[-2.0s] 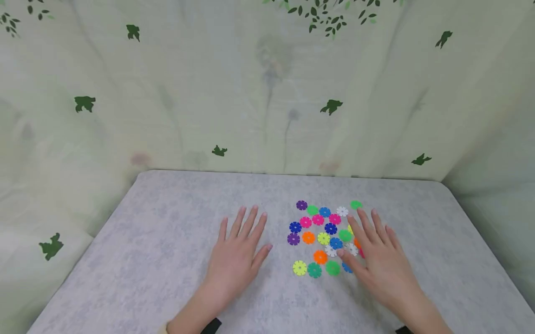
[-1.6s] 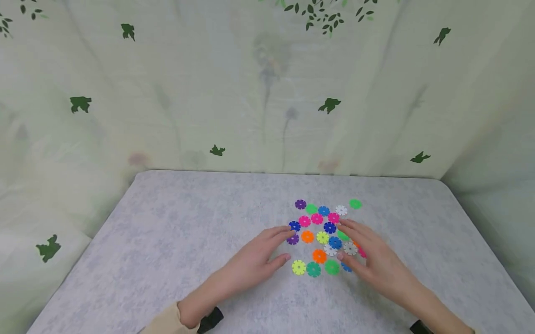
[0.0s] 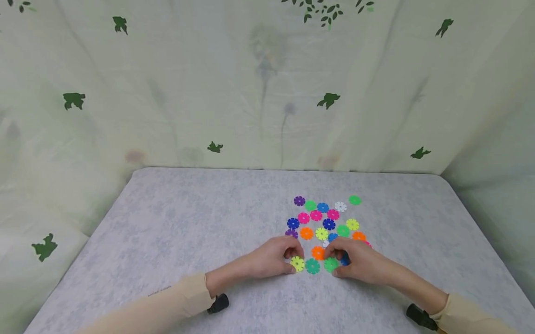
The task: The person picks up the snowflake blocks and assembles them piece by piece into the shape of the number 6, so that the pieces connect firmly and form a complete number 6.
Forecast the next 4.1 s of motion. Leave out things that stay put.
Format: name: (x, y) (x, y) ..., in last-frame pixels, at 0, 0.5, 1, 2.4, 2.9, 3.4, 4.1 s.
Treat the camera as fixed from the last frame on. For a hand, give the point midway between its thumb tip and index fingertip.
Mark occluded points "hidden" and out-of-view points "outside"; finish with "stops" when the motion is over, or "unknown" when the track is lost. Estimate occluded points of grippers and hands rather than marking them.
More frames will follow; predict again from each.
yellow snowflake block: (297, 264) (291, 254) (281, 240) (285, 244) (287, 247) (288, 250) (283, 247)
light green snowflake block: (330, 265) (333, 267) (321, 249) (300, 246) (301, 247) (298, 250) (292, 242)
left hand: (291, 265) (286, 253) (274, 237) (278, 238) (280, 241) (282, 246) (278, 240)
right hand: (320, 265) (321, 267) (313, 249) (295, 246) (294, 248) (293, 253) (300, 260)

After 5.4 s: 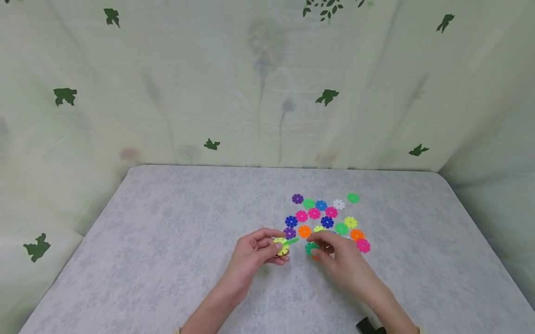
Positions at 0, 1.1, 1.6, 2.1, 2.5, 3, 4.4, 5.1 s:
yellow snowflake block: (281, 247) (285, 251) (286, 254) (293, 261) (288, 277) (280, 267) (281, 269) (284, 272)
light green snowflake block: (291, 241) (296, 250) (297, 253) (300, 253) (295, 267) (282, 255) (285, 256) (287, 259)
teal green snowflake block: (312, 249) (310, 248) (309, 251) (309, 243) (300, 252) (284, 243) (286, 244) (290, 247)
left hand: (276, 240) (283, 246) (284, 250) (288, 251) (293, 254) (278, 243) (278, 239) (283, 242)
right hand: (301, 250) (299, 244) (298, 247) (300, 237) (294, 245) (310, 238) (312, 249) (306, 242)

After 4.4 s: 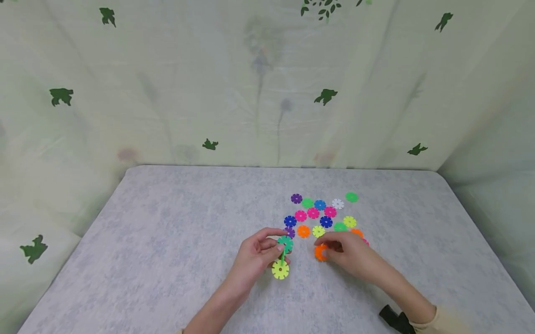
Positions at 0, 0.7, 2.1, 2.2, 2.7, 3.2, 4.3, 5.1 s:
yellow snowflake block: (280, 269) (282, 272) (283, 286) (280, 283) (277, 277) (276, 276) (281, 279) (282, 282)
light green snowflake block: (283, 256) (286, 259) (285, 273) (283, 270) (279, 264) (280, 263) (282, 266) (284, 269)
teal green snowflake block: (285, 245) (289, 247) (291, 263) (289, 260) (284, 255) (284, 254) (286, 256) (289, 259)
orange snowflake block: (321, 251) (312, 245) (300, 252) (297, 249) (291, 244) (291, 243) (293, 245) (296, 248)
blue snowflake block: (333, 236) (333, 236) (333, 236) (333, 236) (333, 237) (333, 237) (336, 238) (315, 242)
left hand: (277, 239) (281, 242) (286, 250) (283, 248) (278, 246) (278, 244) (281, 246) (284, 250)
right hand: (311, 249) (305, 242) (293, 249) (297, 246) (318, 234) (323, 236) (327, 235) (306, 237)

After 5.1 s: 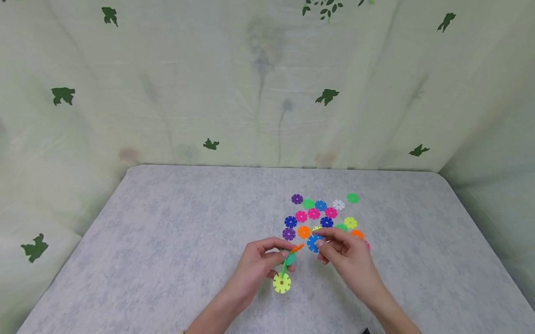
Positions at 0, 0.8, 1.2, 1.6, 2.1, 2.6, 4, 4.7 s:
yellow snowflake block: (282, 283) (280, 287) (281, 285) (289, 300) (297, 300) (292, 281) (291, 282) (292, 288)
light green snowflake block: (284, 270) (284, 274) (284, 273) (287, 285) (292, 288) (283, 271) (283, 272) (284, 276)
teal green snowflake block: (289, 260) (290, 264) (289, 262) (288, 274) (286, 275) (276, 261) stops
orange snowflake block: (297, 249) (296, 254) (297, 253) (294, 263) (290, 263) (277, 248) stops
blue snowflake block: (315, 243) (309, 249) (308, 246) (301, 252) (294, 250) (280, 236) (278, 237) (282, 240)
blue snowflake block: (348, 261) (348, 261) (348, 261) (348, 261) (348, 261) (348, 261) (352, 263) (330, 245)
left hand: (285, 250) (286, 253) (286, 249) (292, 254) (287, 252) (273, 237) (272, 238) (275, 241)
right hand: (306, 238) (300, 243) (299, 242) (294, 245) (295, 246) (324, 228) (340, 266) (320, 243)

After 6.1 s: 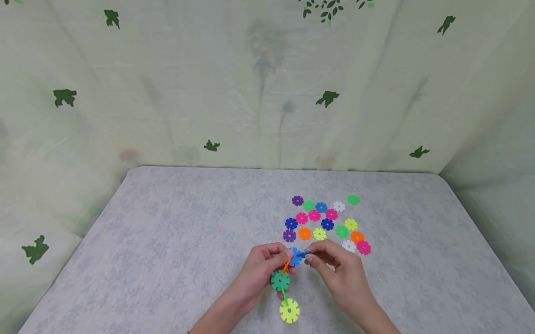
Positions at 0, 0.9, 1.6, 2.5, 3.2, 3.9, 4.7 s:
yellow snowflake block: (289, 311) (290, 298) (288, 294) (288, 294) (288, 296) (288, 304) (296, 302)
light green snowflake block: (285, 296) (283, 286) (280, 283) (280, 282) (281, 284) (282, 291) (290, 291)
teal green snowflake block: (280, 280) (277, 273) (274, 270) (273, 270) (275, 272) (277, 278) (282, 279)
orange snowflake block: (287, 266) (278, 260) (275, 257) (275, 257) (277, 260) (282, 265) (285, 267)
blue snowflake block: (294, 257) (284, 248) (281, 246) (281, 246) (284, 248) (288, 254) (290, 255)
blue snowflake block: (304, 253) (292, 241) (289, 239) (289, 239) (293, 241) (299, 249) (298, 247)
white snowflake block: (329, 246) (329, 246) (329, 246) (330, 248) (318, 245) (310, 245) (308, 242)
left hand: (286, 256) (277, 246) (274, 243) (274, 244) (277, 245) (281, 252) (283, 251)
right hand: (297, 255) (316, 238) (320, 247) (320, 248) (309, 240) (303, 239) (301, 235)

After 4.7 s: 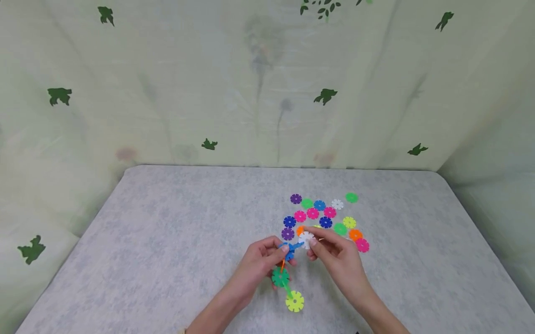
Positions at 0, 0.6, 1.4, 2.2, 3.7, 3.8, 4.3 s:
yellow snowflake block: (294, 301) (297, 312) (306, 291) (308, 290) (309, 296) (309, 298) (310, 310)
light green snowflake block: (288, 289) (288, 303) (295, 288) (296, 289) (297, 292) (297, 294) (298, 305)
teal green snowflake block: (280, 277) (280, 293) (283, 284) (284, 284) (285, 288) (285, 289) (285, 296)
orange snowflake block: (283, 265) (280, 280) (277, 272) (278, 273) (279, 275) (279, 276) (281, 283)
blue snowflake block: (288, 254) (282, 269) (272, 259) (272, 260) (274, 263) (274, 264) (278, 269)
blue snowflake block: (296, 246) (288, 260) (276, 248) (277, 249) (278, 251) (278, 252) (283, 257)
white snowflake block: (306, 240) (297, 247) (281, 236) (282, 236) (284, 238) (284, 240) (290, 246)
yellow snowflake block: (317, 230) (317, 230) (317, 230) (318, 232) (317, 238) (315, 239) (303, 242)
left hand: (281, 250) (289, 250) (275, 238) (274, 239) (276, 242) (277, 242) (282, 247)
right hand: (299, 234) (294, 243) (316, 227) (309, 234) (309, 233) (308, 235) (298, 242)

